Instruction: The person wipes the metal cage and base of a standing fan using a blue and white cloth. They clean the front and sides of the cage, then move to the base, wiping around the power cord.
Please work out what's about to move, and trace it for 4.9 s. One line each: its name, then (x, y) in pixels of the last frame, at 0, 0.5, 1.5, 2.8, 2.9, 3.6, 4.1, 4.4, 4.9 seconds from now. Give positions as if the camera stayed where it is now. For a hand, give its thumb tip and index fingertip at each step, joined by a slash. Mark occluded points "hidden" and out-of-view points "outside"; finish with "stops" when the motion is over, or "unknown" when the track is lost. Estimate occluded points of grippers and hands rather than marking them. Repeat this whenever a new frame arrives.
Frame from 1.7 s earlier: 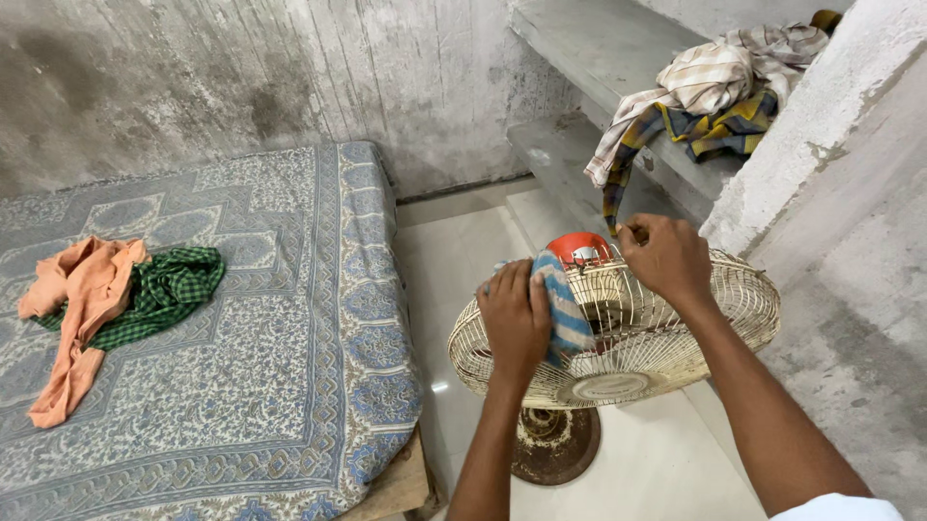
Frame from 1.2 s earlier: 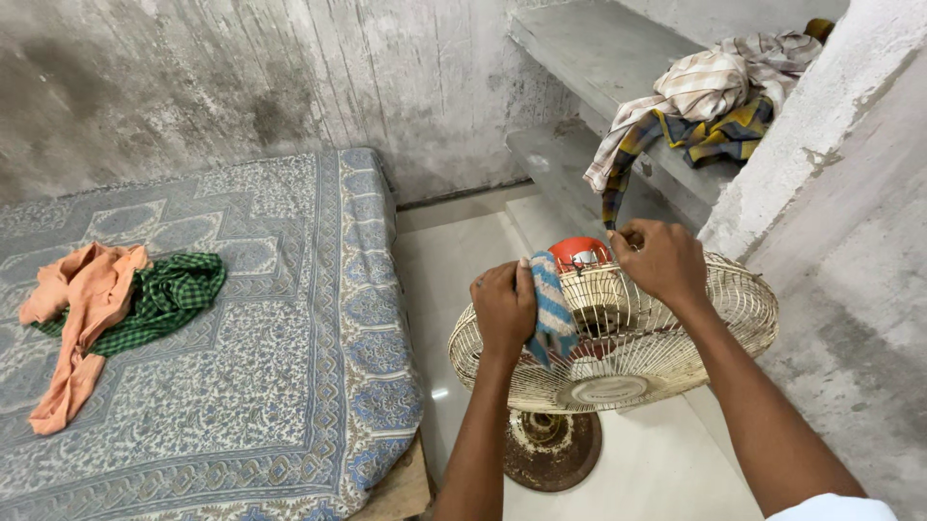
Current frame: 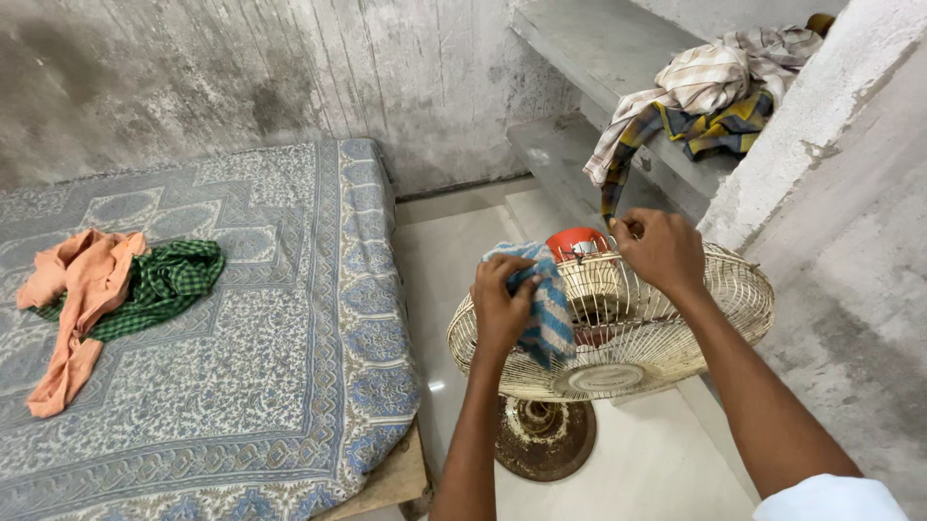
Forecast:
blue and white striped cloth: (539, 300) (536, 304) (528, 308) (541, 294) (540, 296) (467, 352) (461, 370) (461, 343) (554, 270)
left hand: (539, 279)/(534, 267) (523, 279)/(516, 270) (528, 281)/(526, 271) (543, 279)/(543, 270) (538, 281)/(537, 271) (446, 330)/(445, 320) (439, 347)/(436, 334) (449, 330)/(446, 314) (570, 265)/(565, 260)

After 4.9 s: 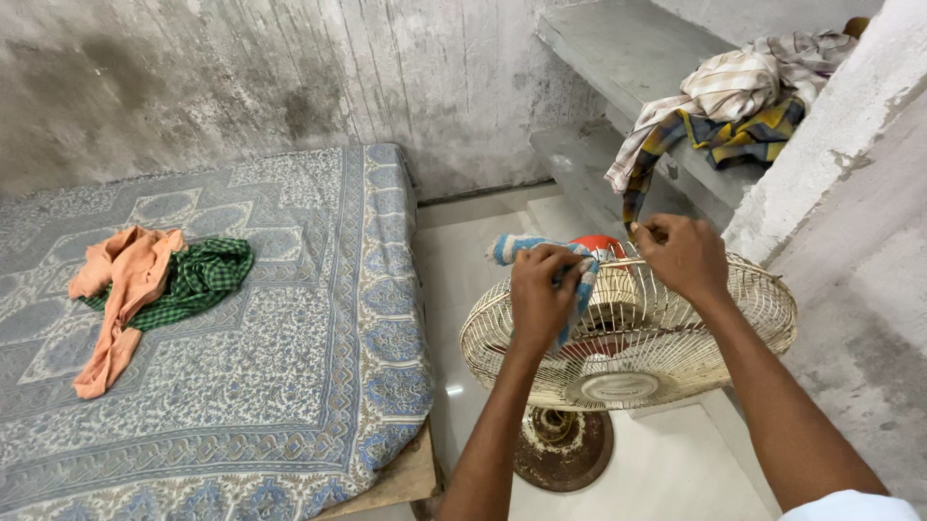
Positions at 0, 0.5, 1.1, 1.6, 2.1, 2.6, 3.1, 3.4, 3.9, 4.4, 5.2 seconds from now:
blue and white striped cloth: (568, 271) (538, 291) (476, 336) (479, 344) (481, 274) (567, 259) (509, 284) (498, 292) (448, 374) (501, 280) (584, 241)
left hand: (584, 266)/(580, 261) (535, 283)/(536, 274) (465, 329)/(463, 314) (477, 316)/(470, 297) (504, 270)/(506, 269) (583, 242)/(584, 243) (516, 268)/(523, 266) (503, 272)/(506, 274) (440, 343)/(442, 341) (498, 269)/(507, 270) (567, 253)/(575, 246)

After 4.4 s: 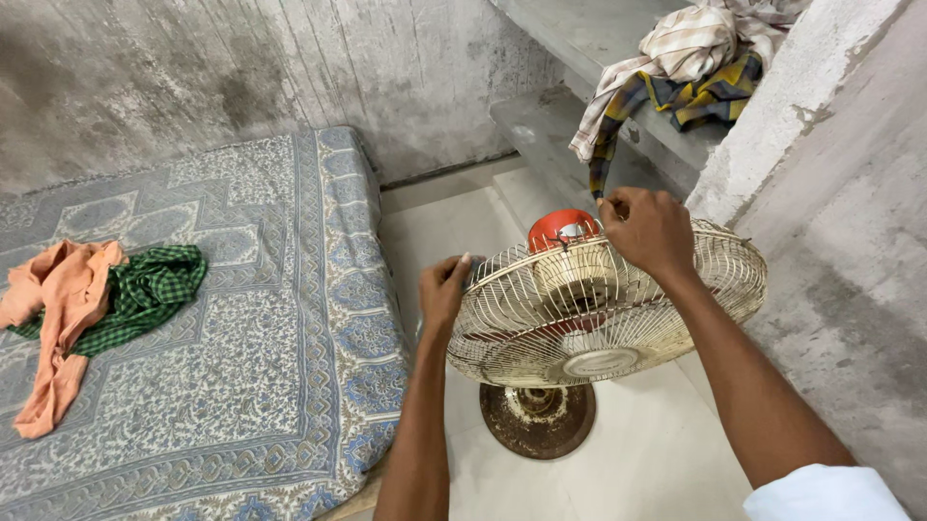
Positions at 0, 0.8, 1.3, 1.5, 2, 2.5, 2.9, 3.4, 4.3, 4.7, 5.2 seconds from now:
blue and white striped cloth: (472, 268) (554, 220) (458, 284) (459, 321) (460, 332) (543, 272) (524, 287) (432, 378) (545, 314) (515, 311) (473, 348)
left hand: (468, 256)/(477, 256) (538, 234)/(545, 226) (443, 307)/(447, 296) (458, 354)/(458, 340) (459, 334)/(459, 326) (609, 288)/(607, 271) (563, 335)/(564, 326) (471, 389)/(464, 379) (619, 283)/(617, 263) (517, 313)/(510, 297) (459, 350)/(451, 332)

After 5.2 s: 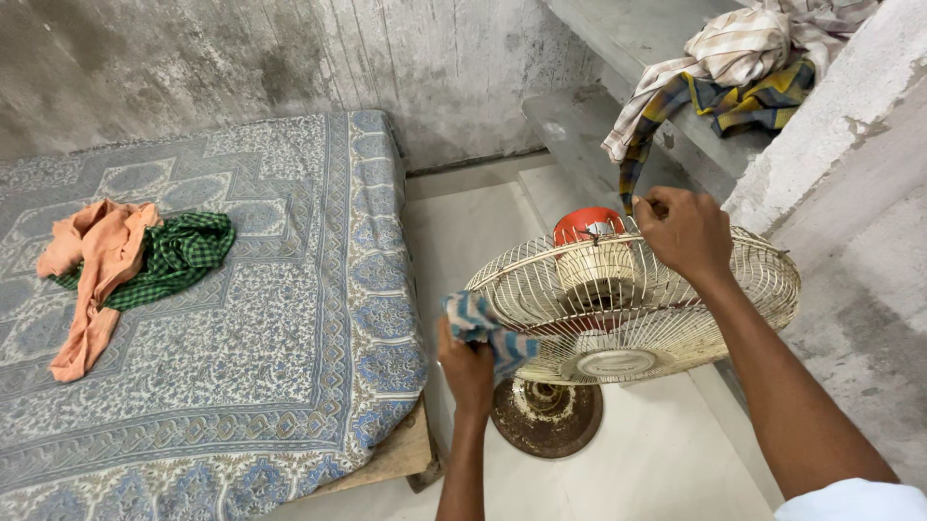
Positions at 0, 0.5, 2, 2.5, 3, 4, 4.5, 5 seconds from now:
blue and white striped cloth: (490, 333) (498, 307) (710, 257) (737, 276) (669, 248) (730, 248) (744, 324) (717, 266)
left hand: (475, 333)/(469, 315) (535, 285)/(533, 272) (793, 236)/(794, 226) (659, 196)/(652, 196) (639, 204)/(631, 212) (644, 206)/(633, 214) (646, 208)/(630, 226) (665, 213)/(644, 220)
right hand: (639, 201)/(646, 211) (641, 207)/(645, 207) (804, 286)/(805, 252) (796, 261)/(788, 243) (660, 191)/(655, 198) (741, 226)/(732, 221) (775, 306)/(773, 305) (707, 264)/(710, 269)

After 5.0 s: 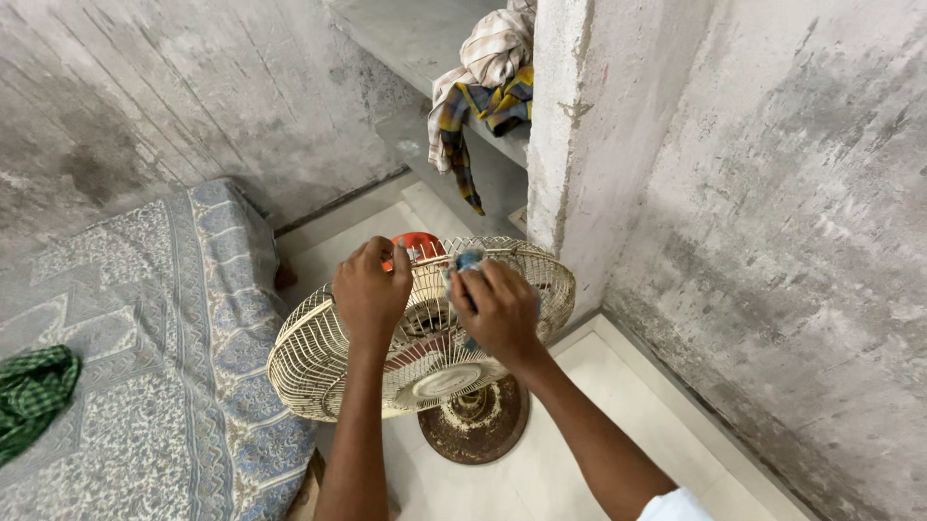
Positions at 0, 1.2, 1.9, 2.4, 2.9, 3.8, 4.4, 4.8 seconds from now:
blue and white striped cloth: (469, 275) (471, 276) (461, 281) (544, 291) (492, 263) (473, 321) (482, 306) (480, 362)
left hand: (399, 246)/(392, 255) (399, 241)/(393, 261) (396, 241)/(393, 261) (395, 242)/(397, 260) (396, 244)/(397, 263) (393, 254)/(389, 267) (399, 302)/(387, 280) (425, 401)/(419, 364)
right hand: (458, 277)/(467, 279) (437, 293)/(449, 297) (463, 281)/(467, 287) (554, 260)/(559, 263) (476, 276)/(480, 276) (440, 343)/(444, 341) (448, 341)/(463, 323) (457, 379)/(464, 365)

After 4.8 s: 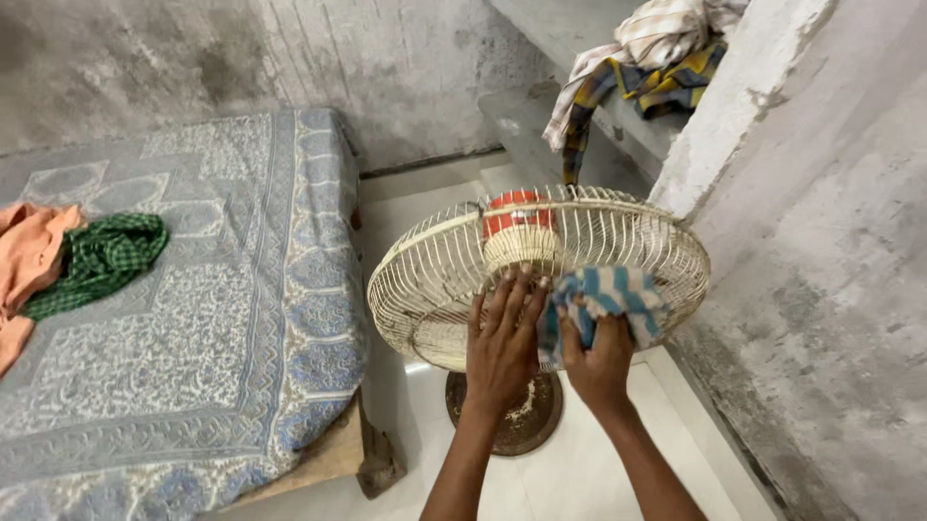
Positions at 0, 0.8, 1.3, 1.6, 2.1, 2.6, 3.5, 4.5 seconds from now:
blue and white striped cloth: (601, 301) (549, 360) (520, 400) (517, 399) (519, 390) (514, 385) (510, 387) (499, 330)
left hand: (530, 324)/(540, 280) (494, 365)/(490, 346) (517, 399)/(514, 382) (502, 399)/(506, 391) (497, 411)/(499, 405) (470, 388)/(465, 375) stops
right hand: (569, 313)/(581, 300) (545, 376)/(549, 364) (521, 392)/(526, 384) (528, 400)/(532, 387) (519, 409)/(519, 398) (491, 404)/(488, 387) (487, 403)/(482, 389) (477, 325)/(494, 311)

